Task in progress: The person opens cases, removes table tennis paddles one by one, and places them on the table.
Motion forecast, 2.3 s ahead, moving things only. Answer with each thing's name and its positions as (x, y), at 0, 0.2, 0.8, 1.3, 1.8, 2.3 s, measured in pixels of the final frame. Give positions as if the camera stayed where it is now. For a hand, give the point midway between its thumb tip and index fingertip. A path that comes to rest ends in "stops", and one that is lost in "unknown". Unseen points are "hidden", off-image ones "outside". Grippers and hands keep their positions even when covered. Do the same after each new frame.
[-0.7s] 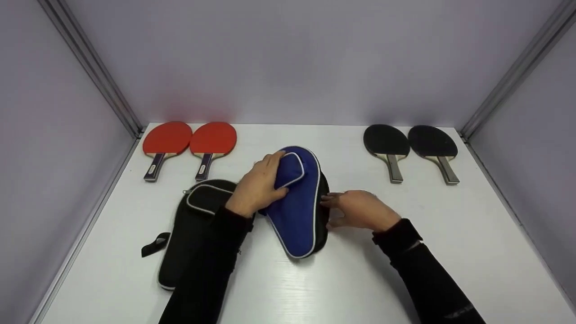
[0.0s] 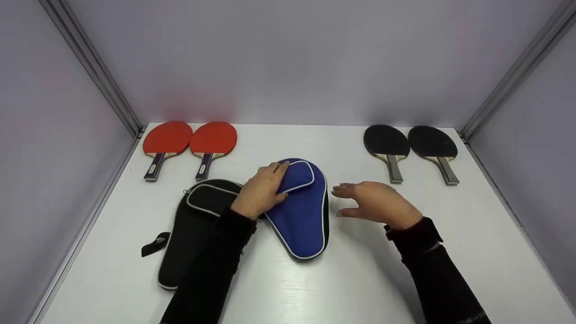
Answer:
blue paddle case with white piping: (296, 205) (296, 207) (296, 208) (299, 201) (309, 183) (326, 165)
right hand: (335, 204) (329, 209) (300, 245) (302, 236) (312, 217) (323, 198)

